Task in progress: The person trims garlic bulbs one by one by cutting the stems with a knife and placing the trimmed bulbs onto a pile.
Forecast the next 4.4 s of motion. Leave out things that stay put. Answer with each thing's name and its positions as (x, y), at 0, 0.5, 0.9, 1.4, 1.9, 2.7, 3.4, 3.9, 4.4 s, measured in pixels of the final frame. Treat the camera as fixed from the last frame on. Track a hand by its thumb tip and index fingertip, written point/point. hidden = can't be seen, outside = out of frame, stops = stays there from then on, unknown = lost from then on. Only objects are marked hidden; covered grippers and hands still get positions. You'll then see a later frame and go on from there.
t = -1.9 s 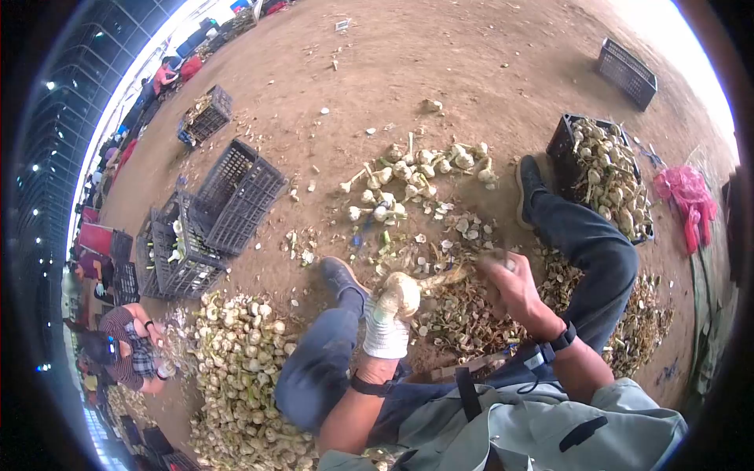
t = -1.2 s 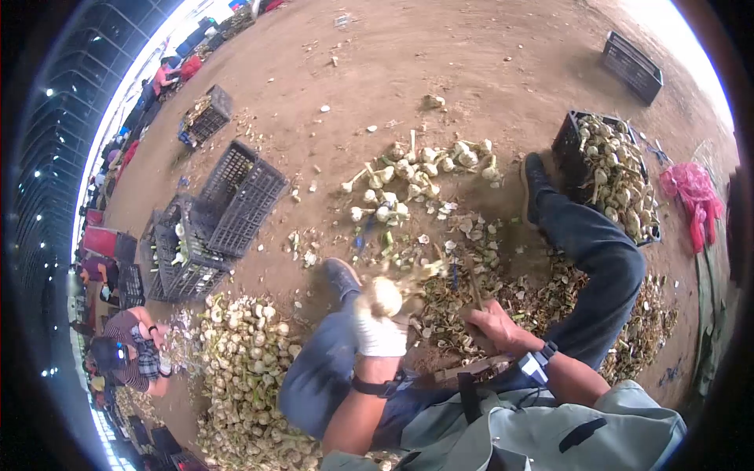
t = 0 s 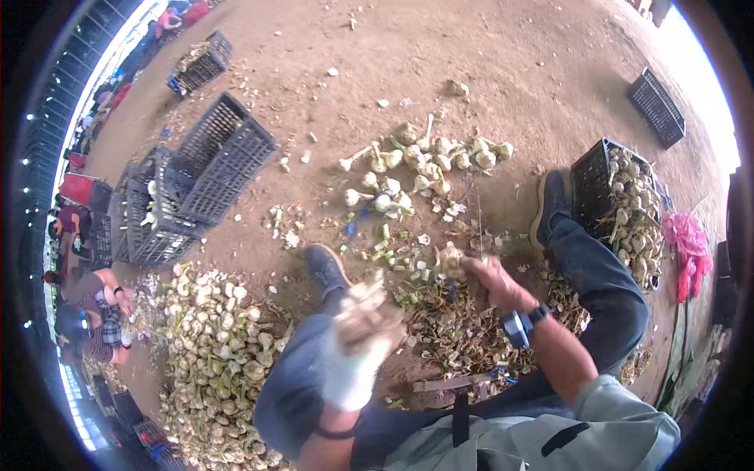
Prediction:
cleaver knife: (481, 235) (492, 322) (448, 380) (510, 307) (463, 371) (487, 320) (517, 305) (468, 362) (429, 215)
garlic bulb: (451, 261) (444, 339) (445, 342) (443, 362) (462, 340) (438, 331) (455, 384) (419, 346) hidden
left hand: (378, 323)/(373, 292) (462, 364)/(451, 324) (459, 386)/(462, 357) (444, 360)/(450, 337) (469, 374)/(466, 331) (453, 362)/(442, 316) (471, 374)/(470, 357) (436, 355)/(425, 344) (155, 399)/(148, 366)
right hand: (467, 257)/(460, 270) (485, 366)/(488, 361) (478, 398)/(495, 384) (512, 339)/(515, 339) (502, 377)/(506, 368) (457, 366)/(453, 358) (501, 352)/(502, 341) (490, 381)/(485, 382) (426, 242)/(442, 248)

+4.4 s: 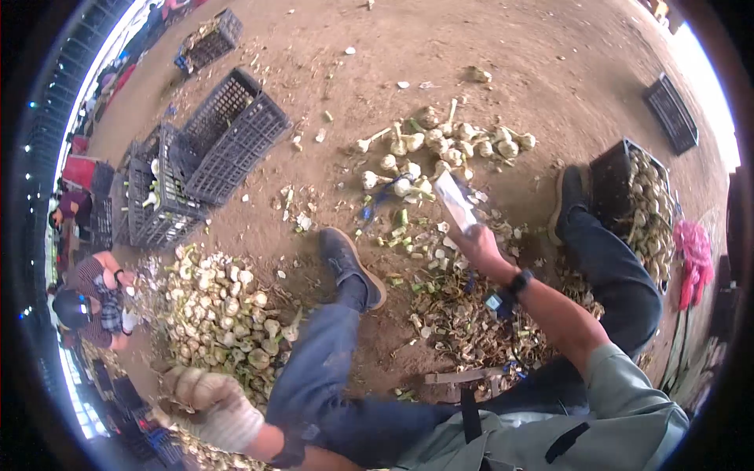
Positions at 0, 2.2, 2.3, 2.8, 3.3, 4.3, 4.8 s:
cleaver knife: (455, 203) (514, 319) (522, 322) (490, 367) (487, 374) (525, 337) (569, 305)
garlic bulb: hidden (483, 347) (501, 336) (488, 338) (492, 341) (476, 359) (461, 346)
left hand: (159, 406)/(149, 370) (515, 359)/(509, 343) (522, 355)/(511, 329) (493, 354)/(502, 340) (496, 362)/(504, 348) (514, 359)/(500, 354) (478, 340)/(472, 321)
right hand: (451, 231)/(466, 238) (516, 342)/(518, 348) (525, 353)/(529, 359) (509, 393)/(519, 378) (512, 397)/(524, 381) (503, 382)/(492, 358) (531, 356)/(527, 348)

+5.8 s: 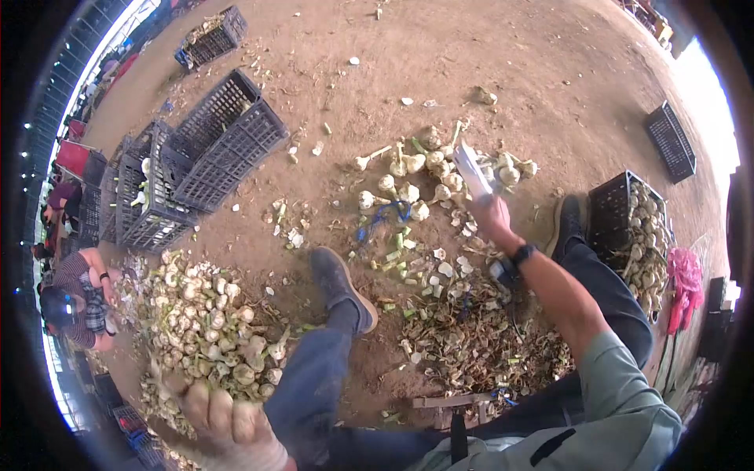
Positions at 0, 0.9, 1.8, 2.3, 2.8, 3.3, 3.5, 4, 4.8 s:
cleaver knife: (472, 173) (561, 358) (484, 393) (534, 372) (579, 348) (496, 381) (518, 340) (537, 150) (509, 100)
garlic bulb: hidden (498, 373) (482, 407) (491, 385) (476, 407) (442, 393) (173, 415) hidden hidden
left hand: (161, 429)/(168, 369) (503, 391)/(506, 362) (492, 423)/(495, 405) (496, 399)/(490, 359) (500, 409)/(503, 389) (454, 400)/(444, 380) (172, 432)/(157, 378) (351, 207)/(344, 202) (378, 146)/(358, 143)
right hand: (466, 199)/(480, 206) (514, 403)/(508, 395) (504, 404)/(512, 395) (504, 417)/(491, 400) (537, 399)/(535, 393) (496, 412)/(493, 408) (506, 381)/(512, 381) (534, 176)/(543, 173) (516, 119)/(518, 115)

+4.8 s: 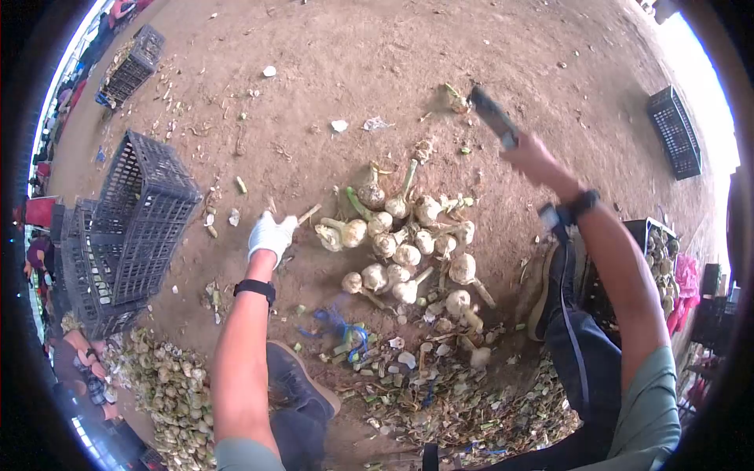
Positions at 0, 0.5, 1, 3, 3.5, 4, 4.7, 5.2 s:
cleaver knife: (492, 118) (478, 195) (439, 245) (498, 285) hidden hidden hidden hidden
long-stemmed garlic bulb: (286, 228) (314, 230) hidden hidden hidden hidden hidden hidden
bunch of untrimmed garlic: (404, 241) (404, 241) (420, 280) (447, 341) hidden hidden (451, 427) (451, 427)
left hand: (298, 219)/(275, 211) (325, 230)/(313, 213) (381, 280)/(379, 251) outside unknown
right hand: (503, 152)/(505, 140) (539, 182)/(512, 169) (487, 241)/(458, 235) (527, 293)/(529, 281) unknown

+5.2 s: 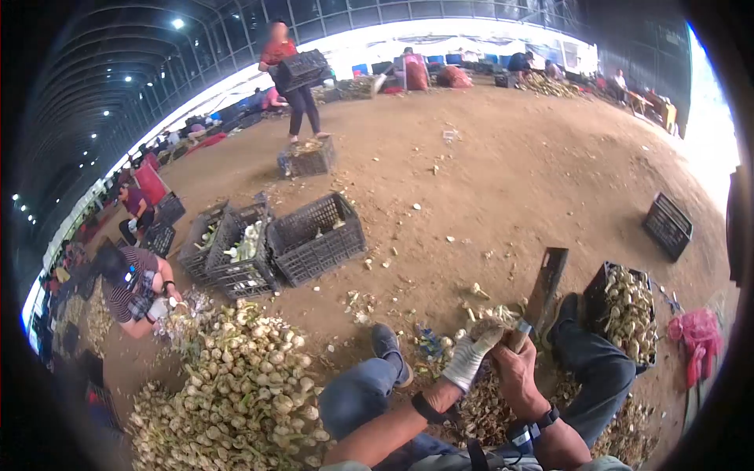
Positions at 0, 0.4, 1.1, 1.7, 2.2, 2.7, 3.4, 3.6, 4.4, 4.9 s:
cleaver knife: (540, 297) (538, 308) (497, 353) (479, 365) (513, 360) (524, 319) (502, 361) (513, 356) (501, 340) (515, 337)
garlic bulb: (490, 325) (479, 321) (482, 341) (481, 353) (492, 354) (478, 335) (461, 328) (260, 294) hidden hidden
garlic bulb: hidden hidden hidden hidden hidden hidden hidden hidden (473, 335) (497, 338)
left hand: (496, 328)/(503, 326) (499, 333)/(493, 311) (496, 358)/(492, 340) (482, 373)/(484, 360) (503, 365)/(501, 345) (477, 331)/(479, 326) (458, 327)/(456, 321) (269, 302)/(278, 286) (451, 325)/(453, 327) (492, 345)/(494, 333)
right hand: (493, 340)/(493, 327) (527, 349)/(525, 358) (509, 372)/(507, 359) (496, 378)/(500, 375) (516, 376)/(518, 382) (500, 344)/(496, 347) (498, 380)/(499, 392) (507, 372)/(506, 379) (488, 348)/(486, 347) (509, 359)/(505, 359)

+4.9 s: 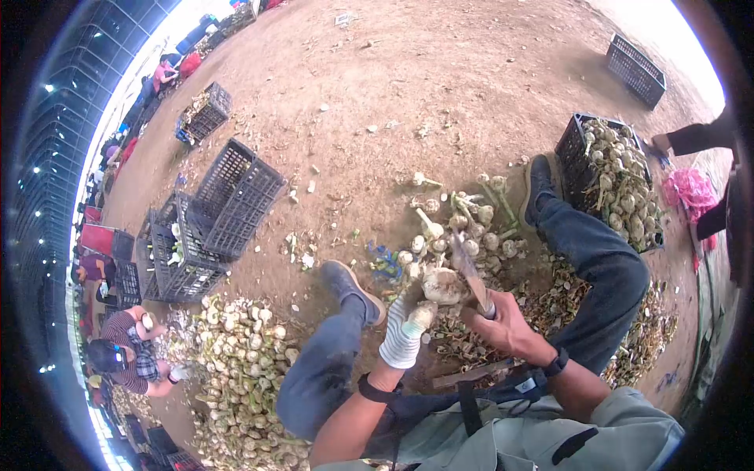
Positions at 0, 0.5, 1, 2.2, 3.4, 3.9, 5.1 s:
cleaver knife: (471, 274) (436, 328) (445, 330) (480, 261) (448, 214) (467, 246) (496, 294)
garlic bulb: (443, 286) (438, 304) (435, 319) (437, 318) hidden hidden hidden
large garlic bulb: hidden hidden hidden hidden (425, 240) (426, 299) (407, 324)
left hand: (437, 302)/(438, 275) (446, 340)/(446, 311) (439, 327)/(445, 315) (454, 321)/(454, 310) (326, 304)/(324, 286) (454, 317)/(422, 276) (436, 341)/(421, 312)
right hand: (469, 313)/(465, 310) (469, 346)/(473, 331) (469, 336)/(470, 328) (470, 303)/(480, 305) (432, 223)/(428, 233) (456, 295)/(444, 296) (495, 319)/(500, 322)

